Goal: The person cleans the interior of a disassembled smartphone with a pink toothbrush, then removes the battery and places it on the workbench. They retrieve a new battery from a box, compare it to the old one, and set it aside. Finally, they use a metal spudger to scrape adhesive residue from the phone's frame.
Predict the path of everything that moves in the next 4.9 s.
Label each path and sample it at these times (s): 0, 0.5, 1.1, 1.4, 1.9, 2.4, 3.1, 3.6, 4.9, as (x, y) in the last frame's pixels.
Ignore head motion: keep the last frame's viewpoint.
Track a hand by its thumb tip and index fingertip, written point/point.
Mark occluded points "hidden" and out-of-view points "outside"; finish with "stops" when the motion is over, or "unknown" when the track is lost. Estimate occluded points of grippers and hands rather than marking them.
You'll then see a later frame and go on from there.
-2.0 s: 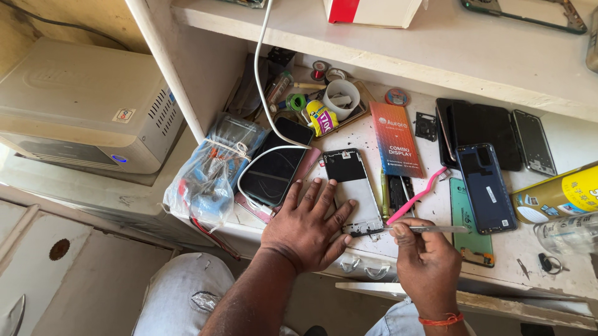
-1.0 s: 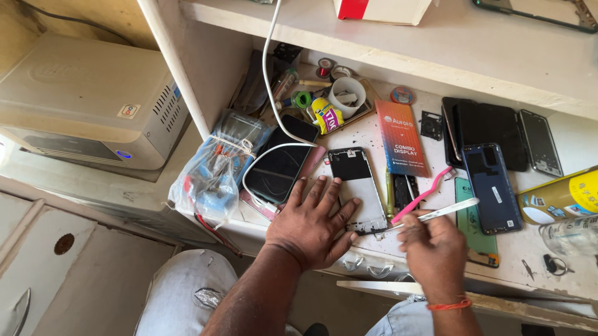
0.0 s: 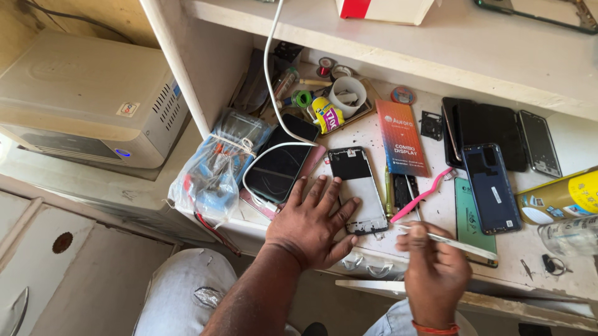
metal spudger: (443, 240) (443, 251) (399, 246) (411, 247) (446, 250) (428, 285) (406, 269) (404, 269) (390, 214)
right hand: (415, 229)/(411, 226) (423, 237)/(426, 219) (389, 254)/(382, 235) (393, 253)/(383, 241) (455, 242)/(414, 238) (403, 250)/(402, 228) (390, 249)/(399, 240) (390, 248)/(398, 243) (378, 204)/(382, 201)

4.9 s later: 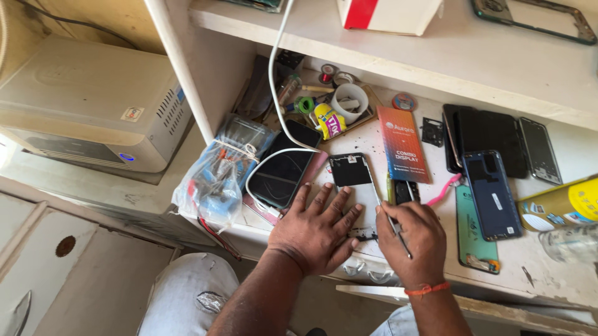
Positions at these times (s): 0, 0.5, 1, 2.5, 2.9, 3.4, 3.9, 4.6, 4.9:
metal spudger: (392, 220) (391, 221) (384, 192) (402, 149) (401, 149) (396, 150) (393, 151) (395, 153) (390, 154)
orange Aurora display box: (403, 145) (403, 145) (403, 145) (402, 127) stops
right hand: (379, 210)/(384, 207) (378, 209)/(383, 204) (371, 179)/(376, 180) (376, 152)/(378, 150) (374, 149)/(376, 149) (370, 151)/(372, 149) stops

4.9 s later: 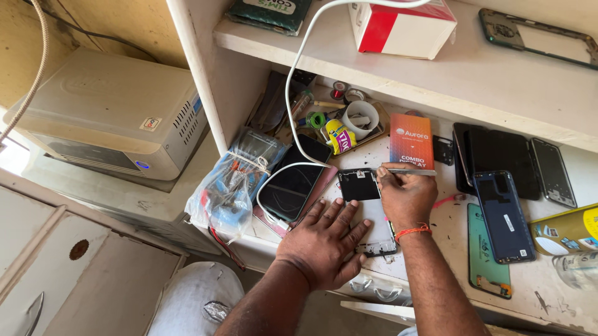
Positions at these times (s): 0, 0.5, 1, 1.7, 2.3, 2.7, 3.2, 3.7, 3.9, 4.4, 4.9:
metal spudger: (400, 171) (407, 163) (408, 159) (410, 165) (403, 162) (404, 163) (403, 163) (390, 168) (385, 169) (378, 167) (389, 167)
pink toothbrush: (441, 201) (441, 201) (394, 216) (430, 200) stops
right hand: (381, 170)/(382, 167) (382, 167)/(383, 163) (383, 161)/(384, 163) (382, 166)/(385, 161) (375, 165)/(377, 162) (377, 165)/(379, 163) (376, 165)/(377, 163) (366, 170)/(368, 168) (362, 170)/(365, 166) (355, 170)/(358, 167) (363, 168)/(367, 164)

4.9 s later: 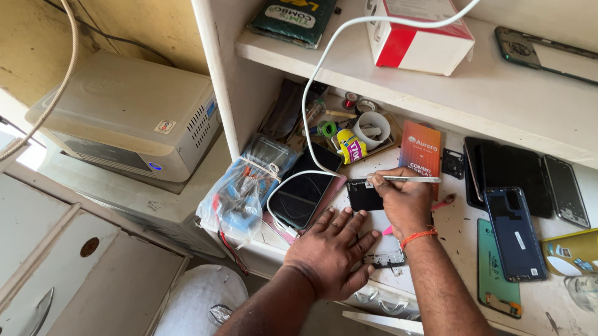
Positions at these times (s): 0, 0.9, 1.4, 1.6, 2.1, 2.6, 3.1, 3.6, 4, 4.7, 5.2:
metal spudger: (399, 178) (393, 178) (385, 176) (385, 178) (388, 175) (388, 176) (388, 176) (386, 177) (383, 176) (384, 176) (387, 185)
right hand: (373, 179)/(377, 175) (371, 179)/(374, 177) (362, 179)/(363, 177) (361, 181)/(363, 179) (364, 178)/(367, 175) (363, 179)/(366, 176) (362, 179)/(366, 176) (361, 180)/(362, 179) (361, 180)/(364, 178) (360, 179)/(363, 177) (364, 190)/(364, 189)

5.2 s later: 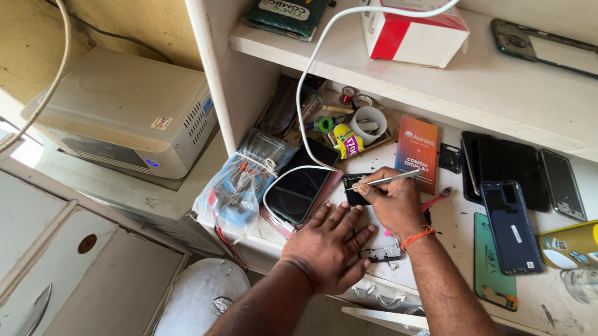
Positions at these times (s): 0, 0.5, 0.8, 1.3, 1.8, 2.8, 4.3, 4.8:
metal spudger: (384, 180) (389, 197) (394, 218) (397, 245) (405, 255) (428, 278) (441, 285) (417, 249)
pink toothbrush: (430, 203) (447, 213) (432, 243) stops
left hand: (366, 263)/(371, 226) (364, 263)/(350, 199) (363, 262)/(347, 196) (364, 262)/(349, 208) (365, 270)/(348, 206) (357, 270)/(349, 208) (356, 268)/(350, 208) (353, 266)/(350, 207)
right hand: (361, 185)/(361, 184) (366, 206)/(364, 204) (367, 230)/(368, 226) (373, 255)/(372, 252) (380, 262)/(382, 262) (400, 263)/(396, 249) (406, 268)/(391, 259) (378, 250)/(372, 251)

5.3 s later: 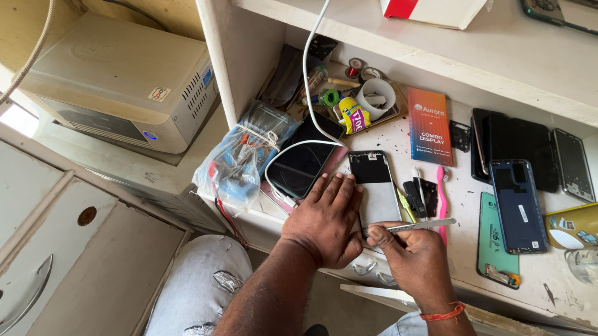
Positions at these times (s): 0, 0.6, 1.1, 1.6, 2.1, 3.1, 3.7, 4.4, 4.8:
metal spudger: (411, 227) (414, 225) (440, 258) (398, 298) (427, 314) (442, 263) (432, 248) (437, 260) (460, 251)
right hand: (372, 229)/(372, 230) (379, 231)/(377, 234) (416, 251)/(401, 240) (386, 276)/(392, 257) (388, 282)/(392, 280) (420, 250)/(410, 245) (402, 248)/(401, 239) (403, 254)/(403, 245) (421, 247)/(422, 238)

